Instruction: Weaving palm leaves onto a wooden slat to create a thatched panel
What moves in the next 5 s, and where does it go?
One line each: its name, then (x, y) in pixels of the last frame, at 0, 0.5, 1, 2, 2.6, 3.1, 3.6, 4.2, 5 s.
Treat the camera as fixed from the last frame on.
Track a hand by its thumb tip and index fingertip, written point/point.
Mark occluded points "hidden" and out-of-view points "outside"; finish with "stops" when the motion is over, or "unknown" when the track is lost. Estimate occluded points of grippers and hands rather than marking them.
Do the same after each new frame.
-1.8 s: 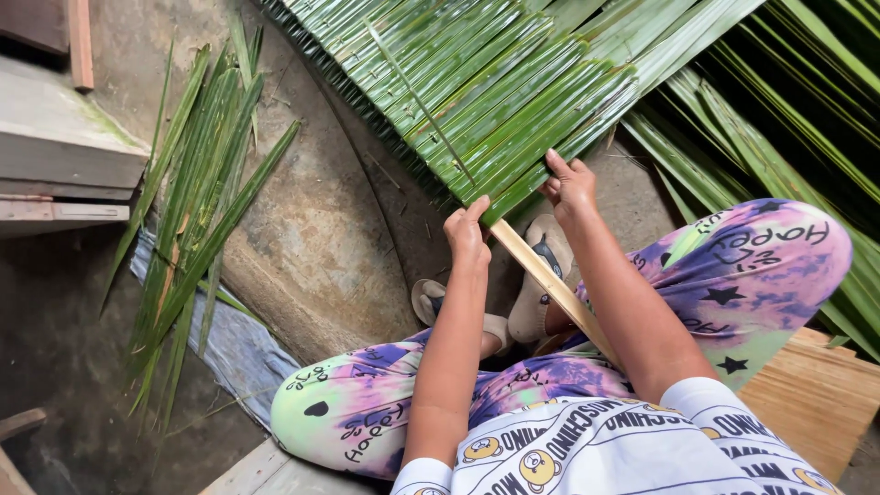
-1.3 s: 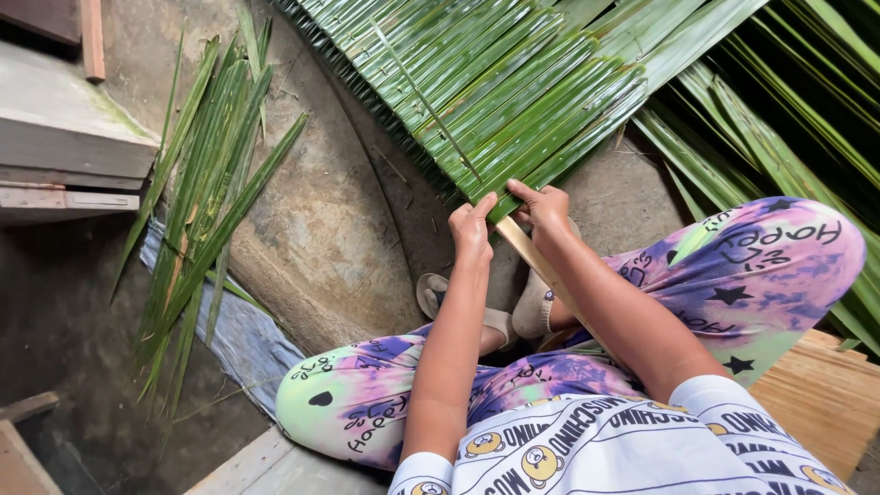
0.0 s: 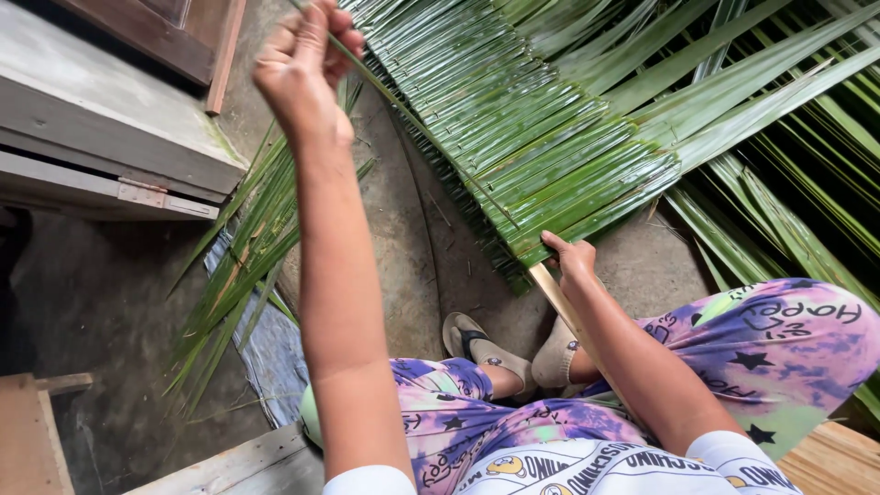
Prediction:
thatched palm panel on wooden slat: (520, 135) (525, 128) (530, 137) (537, 137) (539, 136) (537, 142) (535, 142) (535, 133) (539, 129)
thin stitching strip: (385, 91) (366, 92) (522, 238) (585, 233) (567, 229) (562, 233) (562, 245) (562, 210) (562, 210)
left hand: (316, 11)/(329, 12) (246, 74)/(238, 26) (504, 222)/(504, 218) (537, 226)/(533, 223) (527, 217)/(519, 222) (525, 217)/(518, 226) (533, 227)/(526, 230) (511, 244)/(500, 246) (493, 235)/(492, 236)
right hand: (548, 234)/(555, 242) (547, 228)/(551, 235) (546, 228)/(556, 233) (541, 224)/(553, 229) (544, 226)/(553, 229) (542, 225)/(552, 228) (549, 225)/(559, 227) (556, 225)/(562, 236) (839, 348)/outside

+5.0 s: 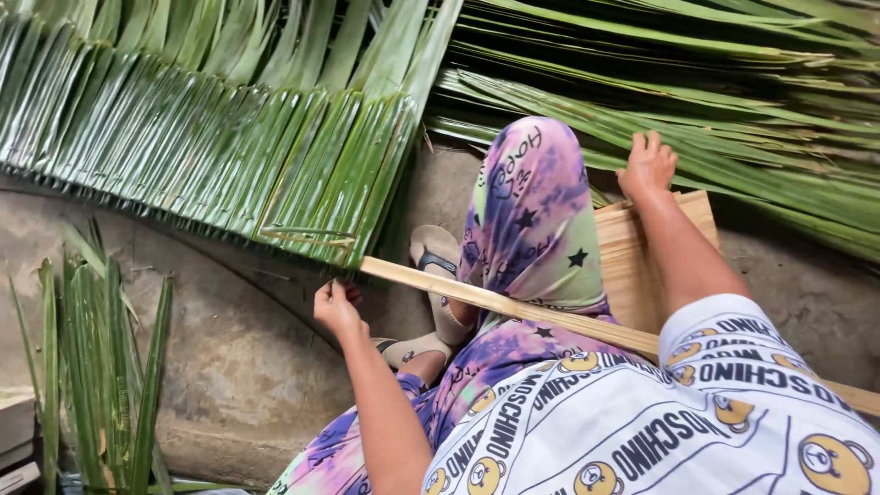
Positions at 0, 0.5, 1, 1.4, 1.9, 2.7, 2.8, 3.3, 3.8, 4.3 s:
long green palm leaf: (660, 154) (651, 116) outside (362, 280) (408, 262) (391, 271) (390, 271) (390, 271) (392, 266) (402, 256)
left hand: (334, 278)/(335, 279) (303, 292)/(305, 293) (308, 318)/(260, 329) (366, 324)/(314, 306) (385, 312)/(376, 305) (376, 300)/(371, 288) (377, 300)/(373, 290) (381, 301)/(375, 289) (393, 287)/(375, 300) (396, 265)/(389, 269)
right hand: (620, 174)/(639, 137) (665, 113)/(658, 113) (669, 109)/(669, 116) (382, 280)/(371, 263) (427, 204)/(440, 200) (399, 254)/(410, 250) (397, 259)/(409, 255) (391, 260)/(404, 257) (392, 256)/(405, 254) (406, 241)/(423, 251)

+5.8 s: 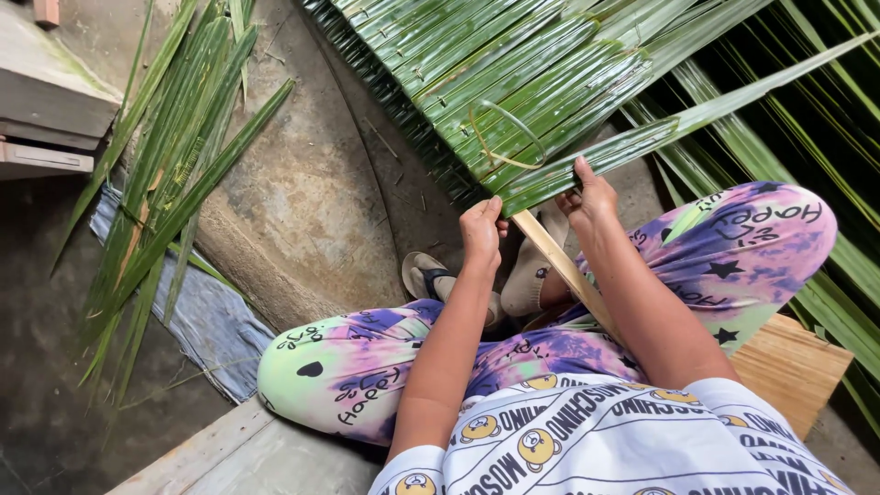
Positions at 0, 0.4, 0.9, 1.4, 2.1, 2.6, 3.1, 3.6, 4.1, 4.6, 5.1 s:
thin stitching strip: (529, 138) (529, 138) (529, 138) (529, 138) (529, 138) (524, 158) (505, 166) (515, 171) (522, 174) stops
long green palm leaf: (564, 173) (560, 172) (557, 161) (561, 157) (563, 158) (565, 156) (561, 152) (555, 150) (549, 154) stops
left hand: (498, 198)/(505, 205) (500, 204)/(509, 219) (496, 192)/(495, 204) (504, 183)/(495, 191) (498, 181)/(487, 175) (497, 158)/(489, 160) (470, 185)/(471, 181) (484, 225)/(486, 216) (502, 218)/(500, 201) (506, 209)/(506, 210) (499, 202)/(499, 196)
right hand: (580, 156)/(587, 171) (577, 153)/(581, 168) (573, 144)/(573, 160) (551, 145)/(567, 161) (519, 173)/(531, 179) (518, 173)/(529, 177) (517, 172)/(529, 175) (515, 170)/(527, 173) (517, 167)/(529, 178) stops

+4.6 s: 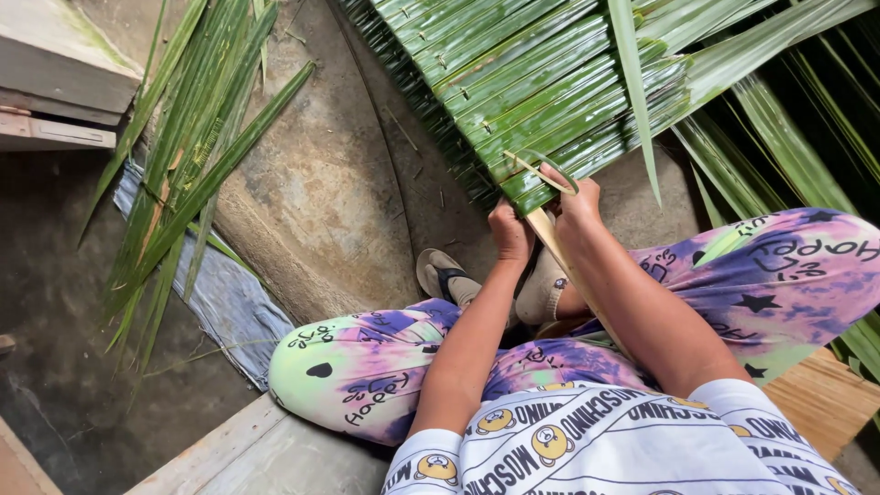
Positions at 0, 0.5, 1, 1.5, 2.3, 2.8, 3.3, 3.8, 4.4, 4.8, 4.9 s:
thatched palm panel on wooden slat: (523, 71) (521, 71) (521, 64) (509, 63) (521, 69) (512, 63) (486, 50) (482, 33) stops
thin stitching strip: (550, 173) (548, 173) (538, 177) (498, 93) (590, 262) (532, 56) stops
long green palm leaf: (580, 158) (582, 158) (591, 162) (600, 180) (598, 173) (593, 187) (594, 167) (605, 164) stops
long green palm leaf: (631, 71) (631, 71) (631, 71) (631, 71) (631, 71) (631, 71) (631, 71) outside (638, 175) (677, 260) (643, 293)
left hand: (524, 204)/(524, 205) (518, 197)/(519, 191) (526, 173)/(522, 172) (526, 154)/(536, 124) (652, 283)/(669, 292) (506, 152)/(492, 153) (500, 147)/(486, 147) (477, 158)/(456, 151) (575, 168)/(576, 158) (524, 248)/(562, 241) (520, 272)/(540, 269)
right hand: (543, 162)/(555, 176) (541, 166)/(553, 176) (543, 170)/(554, 173) (542, 166)/(554, 173) (545, 154)/(561, 167) (550, 156)/(556, 168) (548, 161)/(552, 178) (637, 154)/(655, 156) (540, 335)/(525, 333) (638, 127)/(605, 145) (607, 138)/(593, 147)

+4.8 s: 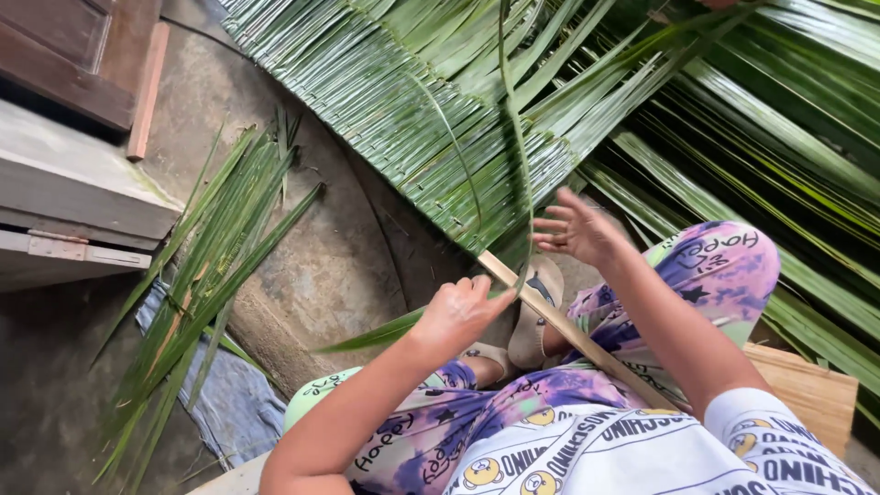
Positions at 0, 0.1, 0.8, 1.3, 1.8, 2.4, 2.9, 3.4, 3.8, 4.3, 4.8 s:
long green palm leaf: (525, 247) (526, 283) (522, 252) (534, 224) (542, 206) (544, 196) (520, 221) (523, 225) (519, 225) (511, 234) (513, 236)
long green palm leaf: hidden hidden hidden hidden hidden (682, 213) (681, 204) (680, 194) (679, 185) (657, 193) (722, 177)
left hand: (485, 297)/(514, 286) (485, 319)/(502, 314) (436, 295)/(428, 268) (461, 276)/(459, 269) (460, 283)/(454, 279) (465, 282)/(457, 270) (465, 272)/(453, 252) (465, 276)/(455, 255) (462, 279)/(450, 258) (463, 282)/(451, 259) (458, 272)/(446, 248)
right hand: (563, 192)/(547, 210) (545, 204)/(539, 214) (554, 211)/(546, 203) (587, 178)/(590, 189) (624, 191)/(632, 183) (647, 180)/(648, 185) unknown

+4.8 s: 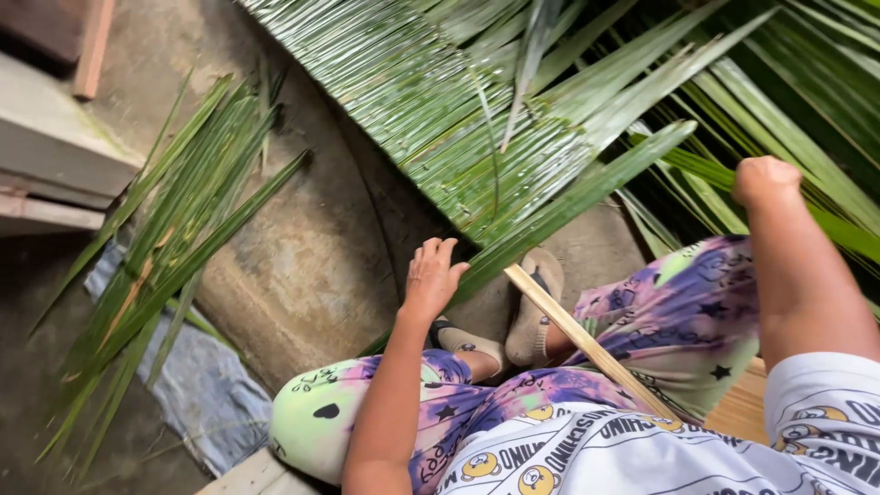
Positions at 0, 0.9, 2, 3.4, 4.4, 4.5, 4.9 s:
long green palm leaf: (529, 237) (532, 222) (554, 197) (517, 240) (533, 213) stops
long green palm leaf: (729, 179) (756, 189) hidden hidden hidden hidden hidden
long green palm leaf: hidden hidden (796, 255) (664, 153) (546, 224) (538, 224) (535, 224)
left hand: (464, 267)/(452, 241) (466, 270)/(459, 246) (475, 266)/(468, 251) (546, 254)/(557, 245) (506, 260)/(492, 219) (500, 256)/(494, 222) (496, 250)/(496, 221)
right hand: (747, 187)/(755, 187) (788, 209)/(774, 202) (729, 213)/(733, 213) outside (608, 185)/(592, 182) (607, 184)/(589, 179) (609, 182)/(584, 174)

